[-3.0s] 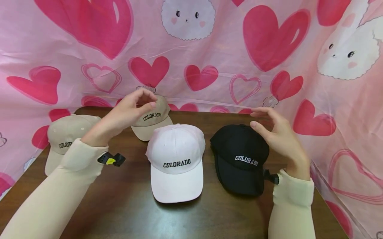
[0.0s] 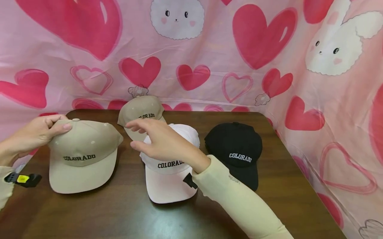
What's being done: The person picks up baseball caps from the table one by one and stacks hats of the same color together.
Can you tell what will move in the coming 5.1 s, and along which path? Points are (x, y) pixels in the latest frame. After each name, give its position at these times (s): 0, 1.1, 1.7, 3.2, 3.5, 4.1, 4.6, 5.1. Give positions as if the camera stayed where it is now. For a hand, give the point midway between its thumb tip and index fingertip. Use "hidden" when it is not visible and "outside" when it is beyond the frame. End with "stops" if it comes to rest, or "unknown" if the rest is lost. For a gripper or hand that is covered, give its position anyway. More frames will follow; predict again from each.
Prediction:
beige Colorado cap: (84, 155) (100, 164) (101, 163) (96, 166) stops
left hand: (68, 129) (82, 139) (82, 139) (85, 121) (98, 105) (121, 92) (132, 100) (133, 106)
right hand: (128, 136) (118, 143) (112, 142) (142, 119) (174, 115) (197, 109) (202, 108) (204, 108)

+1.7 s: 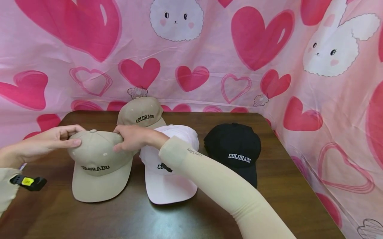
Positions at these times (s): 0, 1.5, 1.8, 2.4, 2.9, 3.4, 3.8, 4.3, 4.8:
beige Colorado cap: (142, 115) (142, 115) (142, 115) (142, 115) (142, 115) (143, 118) (144, 115) (140, 105) (143, 92)
left hand: (82, 140) (85, 122) (97, 107) (120, 94) (131, 101) (133, 107) (138, 106) (136, 89) (120, 74)
right hand: (111, 144) (141, 121) (174, 116) (197, 110) (202, 109) (203, 109) (202, 109) (203, 109) (198, 108)

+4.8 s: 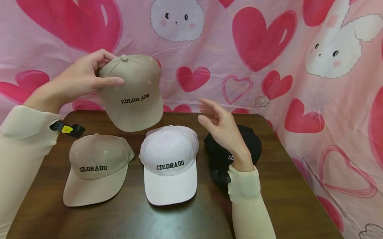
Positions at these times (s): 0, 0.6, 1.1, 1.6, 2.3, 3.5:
beige Colorado cap: (132, 94) (125, 131) (124, 156) (124, 173) (90, 165) hidden
left hand: (119, 75) (107, 108) (112, 133) (96, 143) (64, 129) unknown
right hand: (198, 109) (174, 117) (150, 141) (142, 154) (109, 134) unknown

